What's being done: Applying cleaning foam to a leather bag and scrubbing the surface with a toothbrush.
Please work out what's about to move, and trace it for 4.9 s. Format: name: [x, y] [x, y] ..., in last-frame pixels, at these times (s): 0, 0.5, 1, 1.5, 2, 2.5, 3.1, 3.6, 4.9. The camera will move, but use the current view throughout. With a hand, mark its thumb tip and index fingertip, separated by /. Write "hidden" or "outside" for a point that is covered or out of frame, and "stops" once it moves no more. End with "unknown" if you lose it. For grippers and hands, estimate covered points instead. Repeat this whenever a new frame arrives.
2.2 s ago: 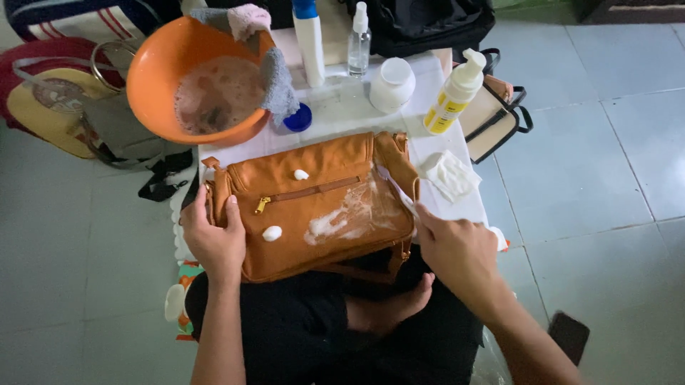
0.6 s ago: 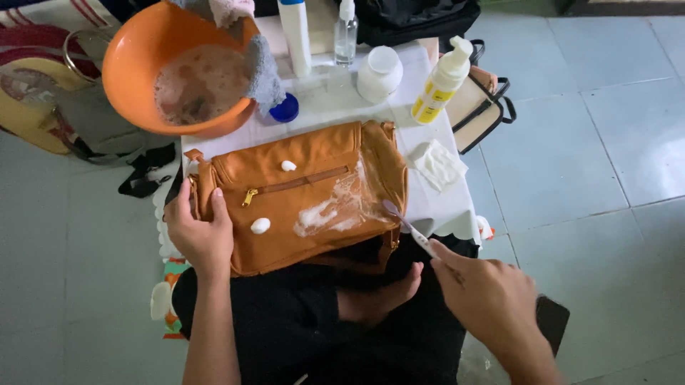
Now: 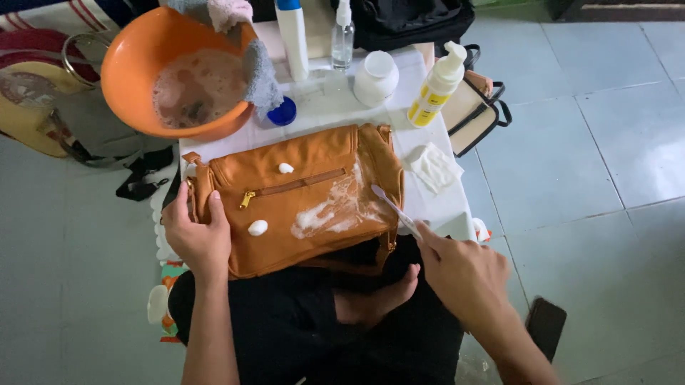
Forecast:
purple and white toothbrush: [405, 219] [412, 230] [411, 240] [414, 243] [412, 246] [413, 246] [402, 223] [403, 226] [393, 231]
right hand: [422, 241]/[418, 229] [434, 260]/[426, 239] [431, 274]/[424, 249] [434, 277]/[427, 255] [433, 282]/[426, 259] [432, 282]/[426, 259] [419, 251]/[413, 232] [415, 255]/[413, 238] [405, 262]/[405, 242]

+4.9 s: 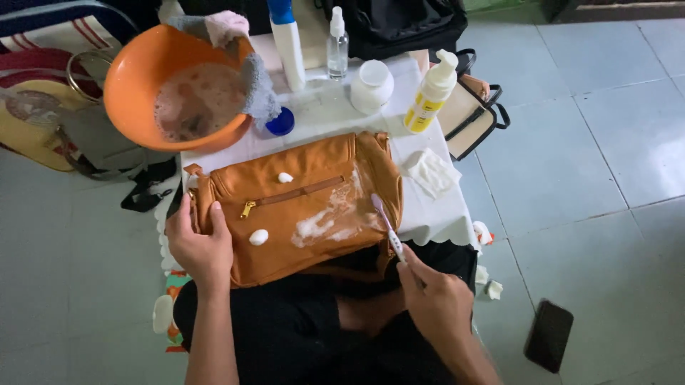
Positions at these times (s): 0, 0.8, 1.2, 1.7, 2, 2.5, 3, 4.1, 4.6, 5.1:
purple and white toothbrush: [393, 236] [378, 255] [384, 255] [392, 239] [401, 239] [386, 240] [412, 241] [408, 234] [343, 260] [322, 268]
right hand: [405, 267]/[405, 248] [395, 282]/[392, 264] [404, 281]/[400, 263] [404, 265]/[406, 246] [416, 265]/[414, 245] [402, 268]/[398, 247] [433, 264]/[430, 252] [422, 261]/[421, 243] [360, 291]/[356, 270] [346, 298]/[343, 277]

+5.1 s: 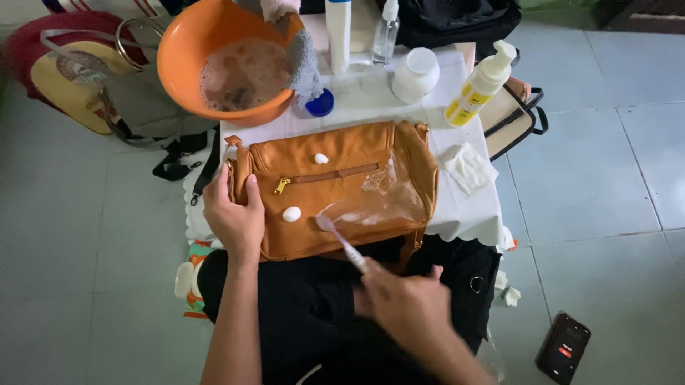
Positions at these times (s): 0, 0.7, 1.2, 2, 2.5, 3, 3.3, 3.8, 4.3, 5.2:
tan leather bag: [334, 190] [335, 189] [335, 189] [335, 188] [344, 175] stops
purple and white toothbrush: [350, 251] [347, 256] [365, 245] [412, 231] [423, 178] [424, 151] [419, 146] [402, 142] [409, 143] [409, 143]
left hand: [249, 178]/[225, 165] [249, 178]/[224, 165] [249, 178]/[225, 164] [248, 177]/[223, 164] [259, 159]/[227, 148] [255, 171]/[235, 157] [241, 267]/[228, 257] [275, 325]/[274, 305] stops
right hand: [371, 283]/[369, 262] [363, 292]/[361, 270] [383, 272]/[386, 271] [424, 267]/[425, 248] [438, 195]/[439, 192] [443, 159]/[442, 150] [441, 150]/[439, 145] [433, 142]/[433, 126] [453, 304]/[497, 294] [471, 303]/[483, 302]

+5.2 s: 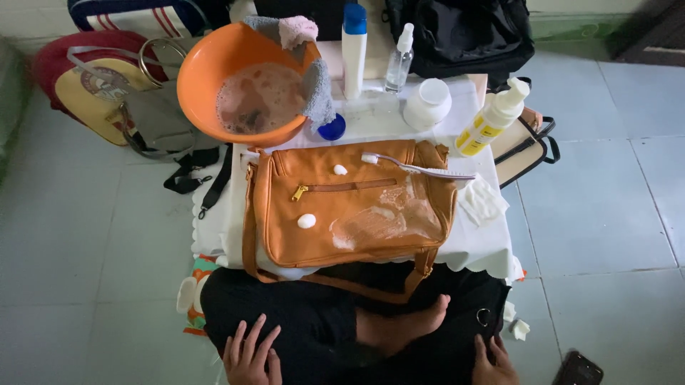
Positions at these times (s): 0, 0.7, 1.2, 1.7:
right hand: [478, 335]/[490, 335] [544, 330]/[533, 306] unknown

